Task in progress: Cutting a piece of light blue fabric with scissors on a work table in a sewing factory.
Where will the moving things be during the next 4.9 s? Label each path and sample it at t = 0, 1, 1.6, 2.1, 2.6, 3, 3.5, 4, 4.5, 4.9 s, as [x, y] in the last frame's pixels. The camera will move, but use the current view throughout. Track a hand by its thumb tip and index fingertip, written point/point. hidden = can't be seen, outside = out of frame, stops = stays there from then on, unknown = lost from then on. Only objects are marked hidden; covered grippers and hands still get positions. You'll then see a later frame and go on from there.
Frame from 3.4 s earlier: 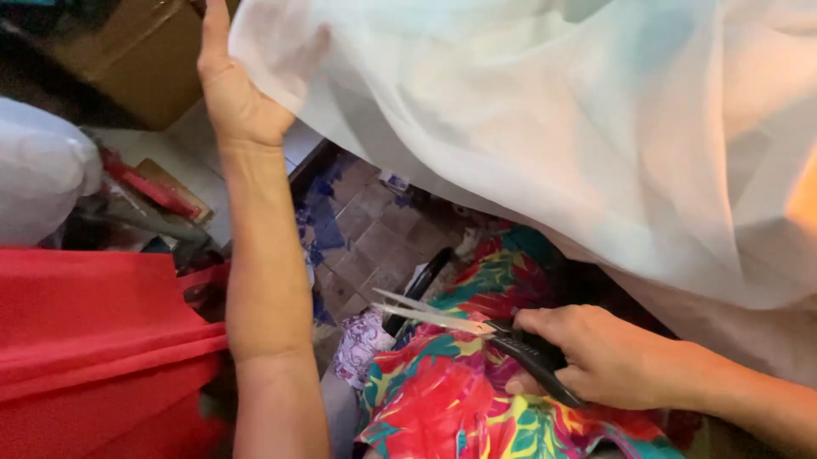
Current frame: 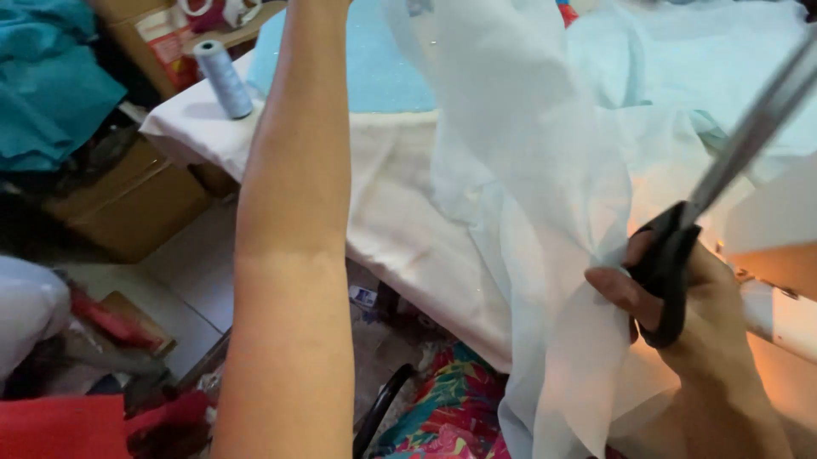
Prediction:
black-handled scissors: [686, 219] [526, 236] [573, 181] [550, 239] [521, 313] [491, 389] [427, 393] [460, 422] [428, 376] [434, 375]
sheer light blue fabric: [549, 204] [463, 219] [452, 235] [474, 232] [477, 246] [480, 241] [479, 240] [480, 252] [475, 242] [478, 240]
left hand: [406, 9]/[392, 8] [294, 257]/[358, 255] [401, 327]/[386, 302] [447, 354]/[433, 330] [418, 350]/[414, 317] [328, 315]/[367, 289] [336, 291]/[356, 291] [348, 304]/[370, 304] [365, 303]/[372, 299] [375, 303]/[380, 300]
right hand: [594, 273]/[632, 271] [515, 278]/[538, 262] [600, 232]/[596, 194] unknown

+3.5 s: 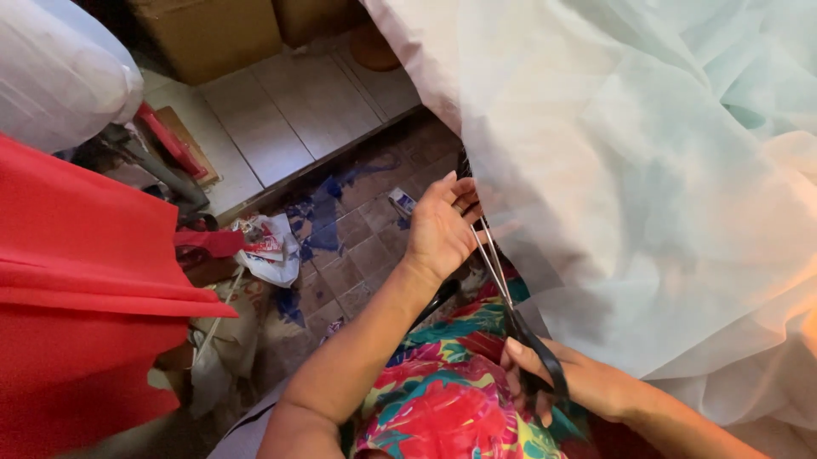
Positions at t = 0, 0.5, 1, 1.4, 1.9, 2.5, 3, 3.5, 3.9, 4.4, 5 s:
black-handled scissors: [513, 314] [538, 352] [520, 298] [524, 300] [517, 293] [514, 292] [505, 266] [504, 261] [500, 243] [499, 240] [490, 214]
left hand: [454, 178]/[472, 186] [463, 196]/[481, 206] [477, 203]/[483, 201] [483, 207]/[486, 206] [481, 207]/[483, 210] [481, 208]/[483, 210] [481, 209]/[484, 211] [483, 209]/[485, 211] [484, 208]/[487, 209] [483, 207]/[488, 207] [479, 210]/[479, 208]
right hand: [508, 343]/[504, 372] [535, 382]/[543, 422] [510, 328]/[523, 372] [516, 333]/[529, 373] [509, 330]/[522, 352] [503, 325]/[521, 357] [490, 295]/[509, 328] [489, 286]/[509, 328] [484, 266]/[501, 301] [485, 264]/[505, 306] [474, 225]/[481, 269]

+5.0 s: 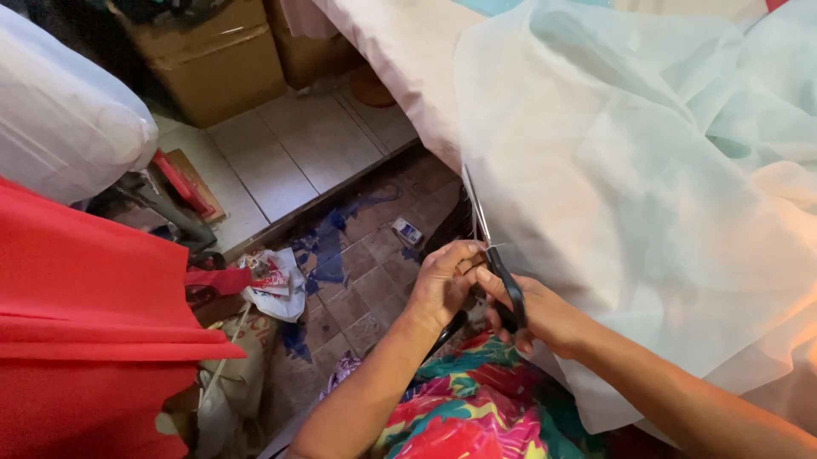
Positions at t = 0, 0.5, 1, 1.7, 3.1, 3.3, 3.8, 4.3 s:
black-handled scissors: [492, 252] [493, 250] [483, 227] [483, 219] [475, 192] [475, 192] [473, 185] [519, 264]
sheer light blue fabric: [636, 204] [638, 205] [641, 204] [642, 204] [641, 204] [644, 205] [645, 208] [650, 220]
left hand: [481, 247]/[481, 245] [480, 248]/[484, 245] [472, 251]/[476, 252] [472, 250]/[475, 252] [465, 256]/[468, 255] [465, 256]/[468, 256] [462, 256]/[464, 256] [462, 246]/[469, 246]
right hand: [477, 265]/[486, 306] [476, 262]/[485, 302] [471, 241]/[476, 284] [470, 228]/[474, 272] [463, 200]/[465, 241] [466, 200]/[468, 242] [453, 197]/[459, 240] [508, 309]/[535, 291]

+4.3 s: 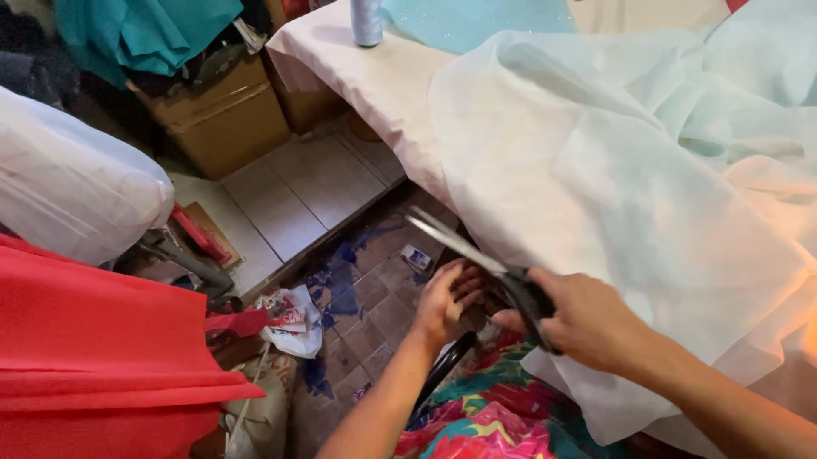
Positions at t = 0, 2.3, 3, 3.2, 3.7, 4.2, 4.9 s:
black-handled scissors: [507, 277] outside [789, 332] [759, 331] [757, 331] [588, 356] [547, 315]
sheer light blue fabric: [623, 222] [661, 186] [600, 202] [601, 208] [607, 217] [603, 216] [600, 210]
right hand: [500, 321]/[527, 301] [782, 351]/[789, 346] [745, 366]/[765, 353] [763, 350]/[760, 353] [737, 388]/[760, 366] [601, 383]/[622, 437] [549, 338]/[579, 382]

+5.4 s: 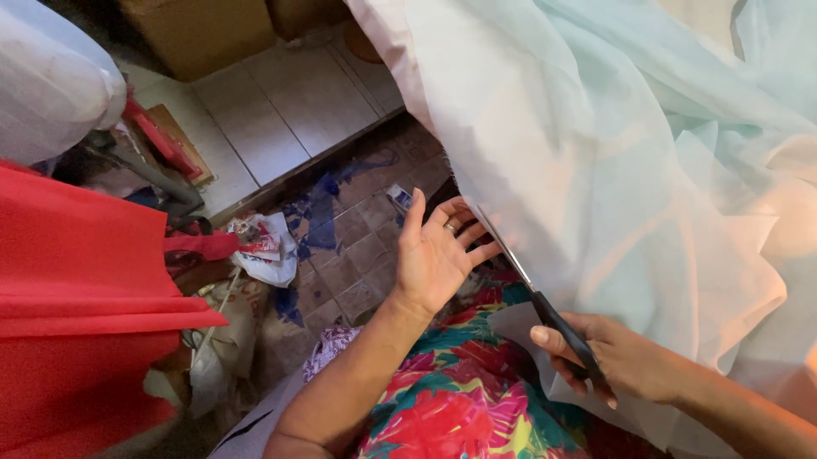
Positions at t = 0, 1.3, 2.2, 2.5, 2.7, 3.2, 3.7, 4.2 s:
black-handled scissors: [535, 295] [516, 275] [495, 250] [497, 251] [492, 243] [486, 234] [478, 213] [474, 207]
left hand: [418, 193]/[466, 203] [463, 207]/[471, 209] stops
right hand: [532, 329]/[563, 363] [509, 303]/[539, 345] [485, 278]/[515, 322] [485, 278]/[512, 313] [480, 266]/[502, 309] [476, 259]/[494, 293] [465, 231]/[480, 270] [463, 227]/[476, 269]

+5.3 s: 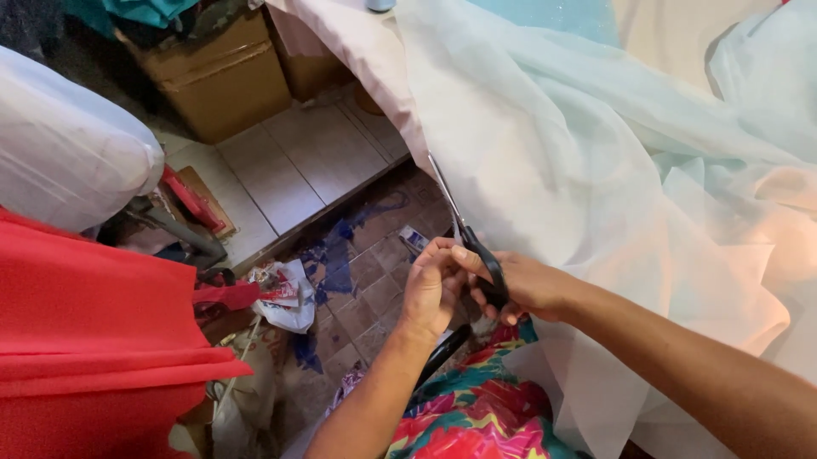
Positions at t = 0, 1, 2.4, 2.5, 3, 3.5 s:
black-handled scissors: [463, 231] [461, 226] [541, 316] [613, 258] [652, 167] [771, 272]
sheer light blue fabric: [618, 222] [620, 221] [627, 236] [627, 236] [628, 244] [635, 266]
left hand: [457, 250]/[457, 250] [453, 248]/[453, 250] [364, 248]/[358, 257] [387, 240]/[389, 250] [510, 260]/[508, 261] [591, 405]/[587, 404]
right hand: [454, 249]/[469, 289] [454, 246]/[470, 284] [551, 378]/[581, 353] [598, 317]/[629, 290] [686, 227]/[690, 189] [752, 287]/[775, 260]

